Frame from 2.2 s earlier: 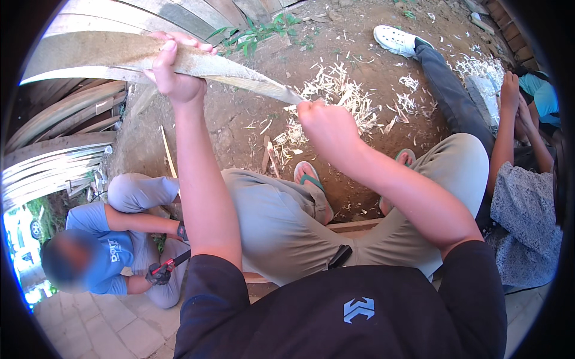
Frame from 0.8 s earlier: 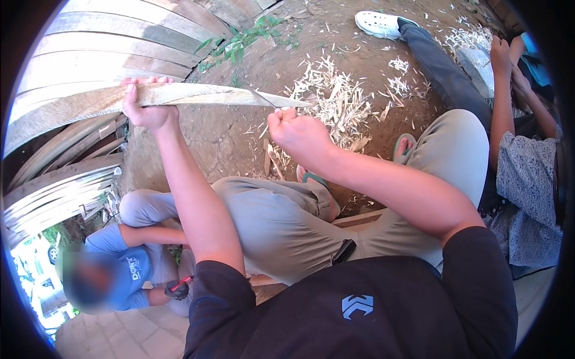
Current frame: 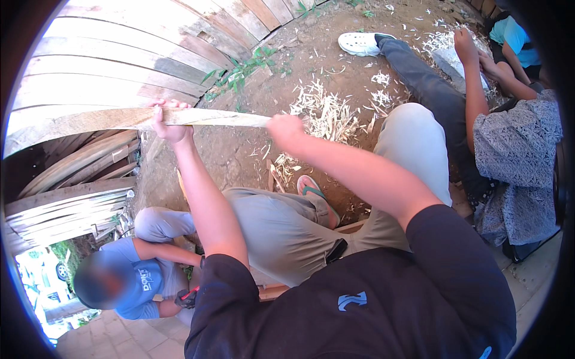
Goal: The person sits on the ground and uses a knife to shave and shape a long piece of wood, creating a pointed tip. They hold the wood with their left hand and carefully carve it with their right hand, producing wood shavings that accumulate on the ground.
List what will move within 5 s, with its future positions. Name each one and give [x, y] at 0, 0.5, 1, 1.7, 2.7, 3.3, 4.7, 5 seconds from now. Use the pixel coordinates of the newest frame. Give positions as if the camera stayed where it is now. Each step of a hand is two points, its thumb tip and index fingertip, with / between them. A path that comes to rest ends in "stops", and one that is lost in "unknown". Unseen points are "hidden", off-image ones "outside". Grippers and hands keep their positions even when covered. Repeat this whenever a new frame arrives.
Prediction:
small carving knife: [265, 118] [295, 113] [278, 124] [273, 124] [266, 121] [279, 121] stops
left hand: [156, 110]/[159, 100] [156, 109]/[160, 98] [144, 120]/[157, 108] [145, 122]/[159, 103] [146, 117]/[158, 98] stops
right hand: [283, 133]/[281, 127] [299, 126]/[306, 121] [283, 130]/[291, 138] [282, 131]/[292, 140] [279, 129]/[285, 134] [286, 129]/[292, 135] stops

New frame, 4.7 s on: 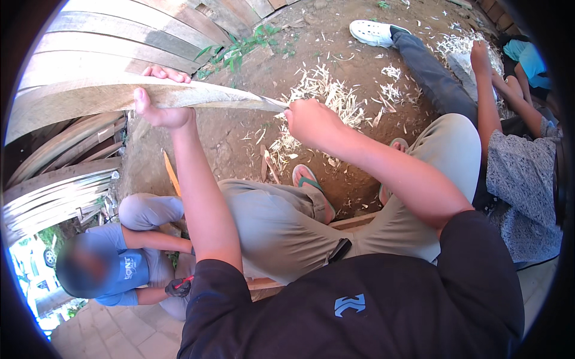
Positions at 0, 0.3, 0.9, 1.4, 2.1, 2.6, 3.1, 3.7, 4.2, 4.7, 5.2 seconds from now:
long pointed wooden stake: [169, 94] [164, 95] [159, 102] [161, 97] stops
small carving knife: [281, 107] [284, 109] [276, 106] [282, 107] [275, 109] [284, 108] [281, 106] [275, 107] [279, 108] [276, 110] [268, 109]
left hand: [132, 94]/[150, 65] [130, 95]/[145, 71] [128, 103]/[142, 83] [132, 100]/[143, 78] [134, 100]/[148, 75] [131, 100]/[145, 74] [131, 99]/[148, 70] [126, 104]/[143, 77] [128, 103]/[145, 73] [126, 98]/[143, 80] [127, 94]/[139, 85]
right hand: [293, 114]/[300, 120] [291, 116]/[299, 123] [287, 114]/[295, 118] [286, 115]/[296, 120] [286, 114]/[295, 120] [288, 115]/[298, 121] [288, 113]/[297, 121] [291, 116]/[299, 124] [296, 119]/[301, 122] [285, 118]/[292, 124] [282, 120]/[288, 124]

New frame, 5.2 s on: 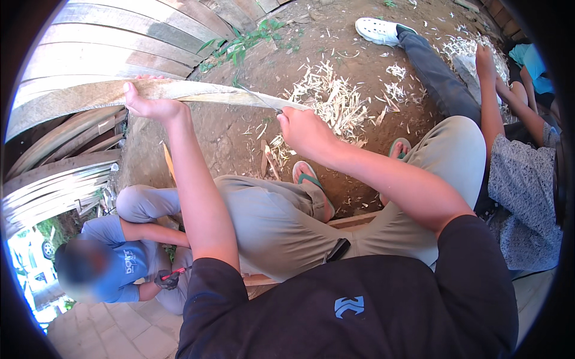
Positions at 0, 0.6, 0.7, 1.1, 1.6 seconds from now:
long pointed wooden stake: [160, 91] [162, 87] [165, 86] [163, 89] [174, 114]
small carving knife: [270, 105] [270, 104] [277, 102] [273, 100] [282, 106]
left hand: [126, 87]/[139, 78] [126, 83]/[127, 74] [127, 82]/[128, 73] [129, 82]/[130, 75] [153, 121]/[157, 100]
right hand: [284, 117]/[290, 120] [280, 113]/[287, 118] [283, 111]/[291, 117] [282, 109]/[289, 114] [294, 111]/[305, 121]

